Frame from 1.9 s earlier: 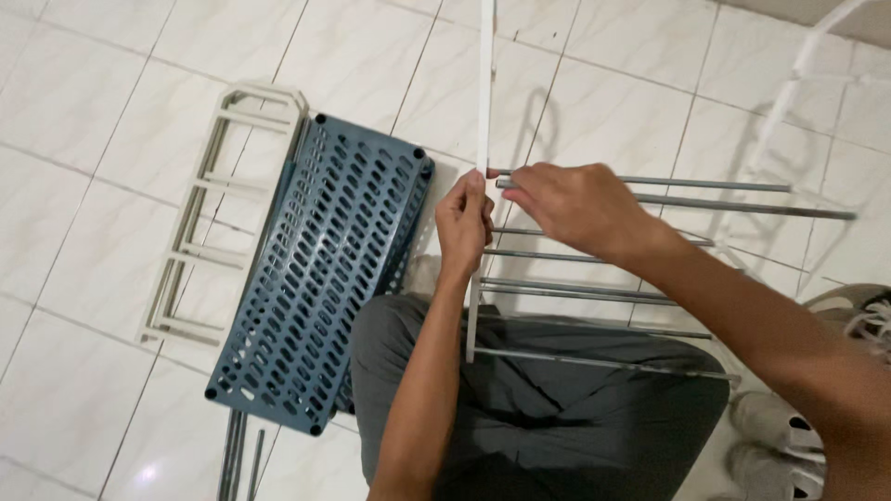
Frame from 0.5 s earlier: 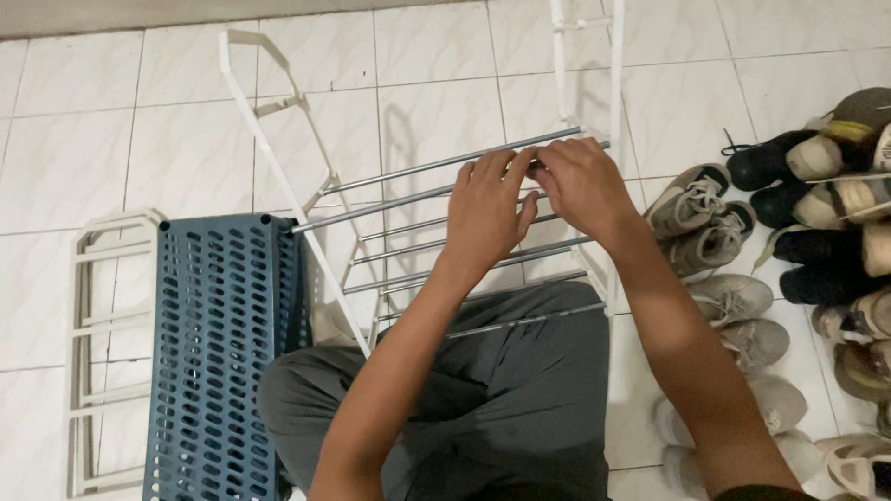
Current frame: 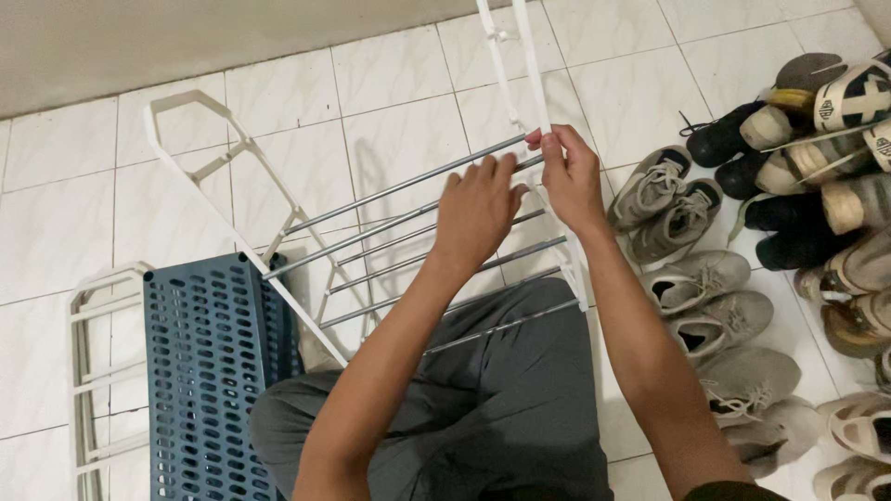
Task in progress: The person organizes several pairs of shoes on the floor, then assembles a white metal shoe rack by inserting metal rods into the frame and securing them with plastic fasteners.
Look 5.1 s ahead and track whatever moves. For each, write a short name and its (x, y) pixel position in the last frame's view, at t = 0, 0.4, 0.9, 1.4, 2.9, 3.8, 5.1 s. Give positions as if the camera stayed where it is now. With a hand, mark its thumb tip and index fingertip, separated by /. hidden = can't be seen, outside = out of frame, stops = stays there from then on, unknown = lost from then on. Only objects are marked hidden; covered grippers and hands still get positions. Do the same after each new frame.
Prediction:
white shoe rack frame with metal rods: (425, 250) (422, 256) (431, 258) (432, 247) (451, 231) (521, 299) (521, 299)
gray metal rod: (404, 218) (401, 238) (407, 250) (406, 249) (393, 247) (309, 425) outside
left hand: (516, 187)/(507, 168) (530, 165)/(532, 184) (529, 168)/(530, 173) (519, 153)/(526, 162) (474, 169)/(471, 148) (372, 314)/(360, 299) outside
right hand: (548, 134)/(530, 139) (539, 136)/(521, 140) (533, 130)/(520, 131) (530, 126)/(519, 124) (534, 116)/(537, 89) (372, 276)/(362, 271) outside

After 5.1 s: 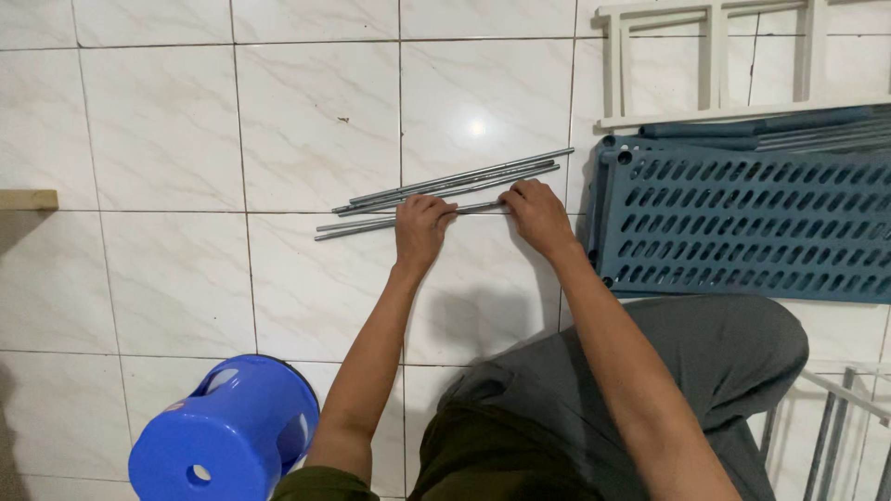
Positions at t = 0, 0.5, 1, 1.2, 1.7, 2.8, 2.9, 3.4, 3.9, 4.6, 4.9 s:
white shoe rack frame with metal rods: (835, 431) (835, 431) (835, 431) (835, 431) (835, 431) (740, 440) (750, 443) (749, 428) (755, 420) (735, 391) (734, 399)
gray metal rod: (425, 218) (423, 216) (409, 237) stops
gray metal rod: outside outside outside outside outside outside (877, 487) (796, 461) (779, 461) (720, 436) (683, 442)
left hand: (455, 213)/(453, 207) (454, 205)/(454, 201) (600, 221)/(617, 207) (798, 317)/(833, 310) outside outside outside outside outside (858, 340)/(841, 333) (860, 358)/(833, 359)
right hand: (509, 206)/(505, 199) (509, 203)/(506, 191) (615, 238)/(619, 222) (844, 342)/(854, 329) outside outside outside outside outside (829, 399)/(822, 388) (802, 371)/(779, 372)

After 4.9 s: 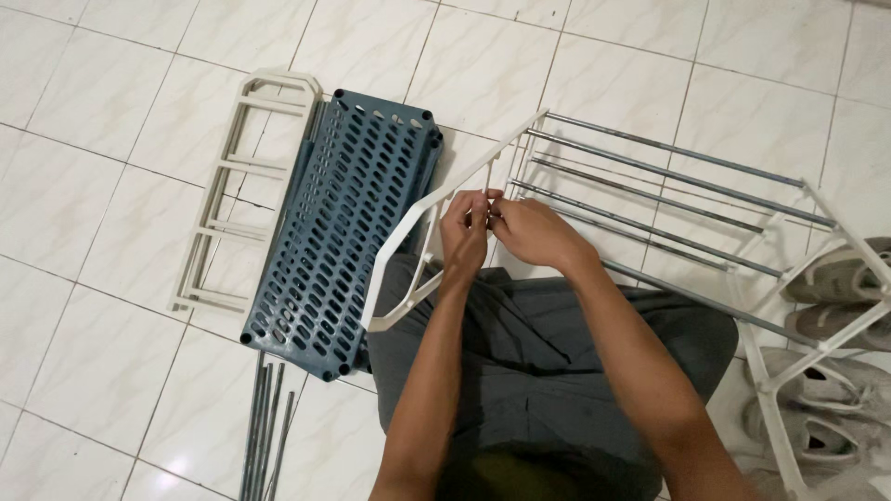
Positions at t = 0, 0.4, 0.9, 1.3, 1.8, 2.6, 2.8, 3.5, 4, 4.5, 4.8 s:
white shoe rack frame with metal rods: (647, 216) (639, 222) (634, 220) (644, 213) (631, 213) (621, 186) (632, 185) (629, 198) (641, 198) (623, 216) (627, 219)
gray metal rod: (651, 280) (636, 274) (647, 280) (651, 296) (639, 257) (609, 225) (614, 219) (592, 239) (585, 233) (578, 230) (578, 236)
left hand: (480, 192)/(496, 197) (478, 189)/(493, 195) (471, 197)/(489, 201) (471, 206)/(486, 210) (455, 194)/(469, 194) (470, 185)/(471, 151) (478, 181)/(478, 148) (774, 278)/(782, 268) (778, 268)/(768, 268) (777, 265)/(765, 273) (764, 271)/(761, 270)
right hand: (492, 220)/(502, 228) (494, 222)/(500, 222) (487, 227)/(497, 225) (481, 231)/(487, 247) (486, 207)/(498, 203) (772, 247)/(800, 249) (796, 247)/(804, 247) (811, 270)/(810, 260) (820, 259)/(808, 244) stops

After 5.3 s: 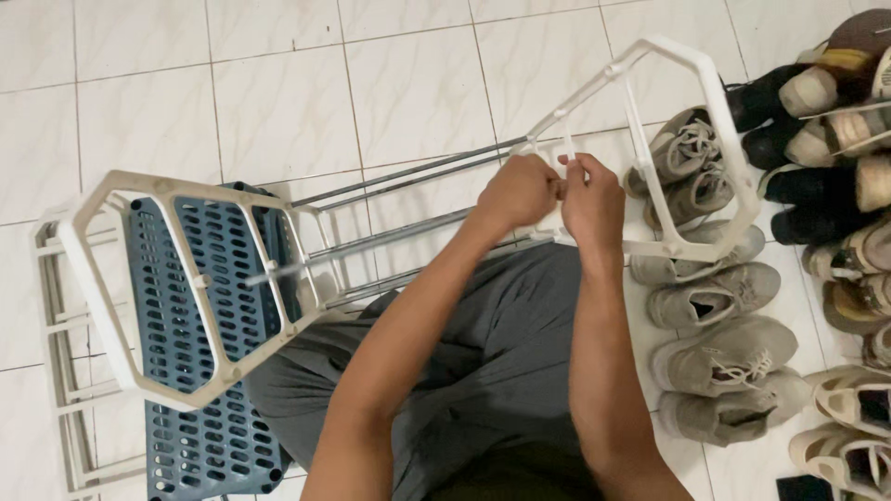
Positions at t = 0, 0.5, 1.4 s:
white shoe rack frame with metal rods: (425, 220) (438, 217) (370, 254)
gray metal rod: (404, 231) (387, 253) (416, 210)
left hand: (550, 188)/(555, 190) (547, 171)/(542, 195) (470, 253)/(461, 217)
right hand: (574, 160)/(561, 160) (604, 149)/(590, 150) (371, 211)/(360, 202)

